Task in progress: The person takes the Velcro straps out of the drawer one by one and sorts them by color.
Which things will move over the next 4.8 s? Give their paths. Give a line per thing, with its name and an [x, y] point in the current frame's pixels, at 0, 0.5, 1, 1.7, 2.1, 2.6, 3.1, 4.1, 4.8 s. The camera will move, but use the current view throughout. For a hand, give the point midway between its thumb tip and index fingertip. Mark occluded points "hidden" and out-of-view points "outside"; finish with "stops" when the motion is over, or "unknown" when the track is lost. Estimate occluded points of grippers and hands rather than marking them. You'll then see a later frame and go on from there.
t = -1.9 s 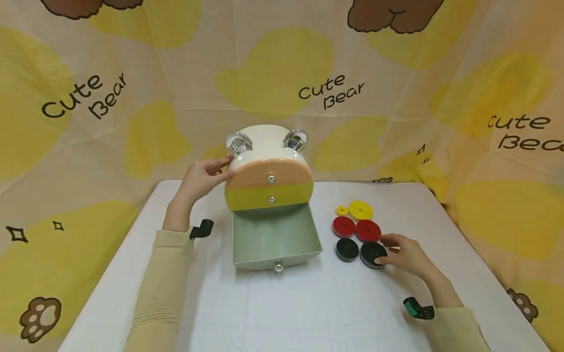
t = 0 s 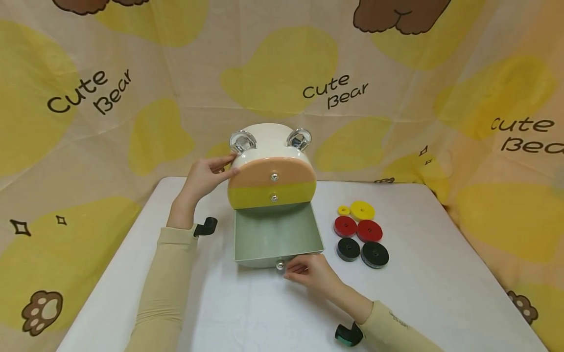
green drawer with silver knob: [278, 236] [278, 236] [278, 232] [277, 226] [275, 223] [274, 221] [274, 219] [272, 216] [271, 212]
right hand: [282, 275] [277, 275] [277, 261] [274, 249] [272, 243] [271, 238] [270, 232] [269, 225] [269, 220]

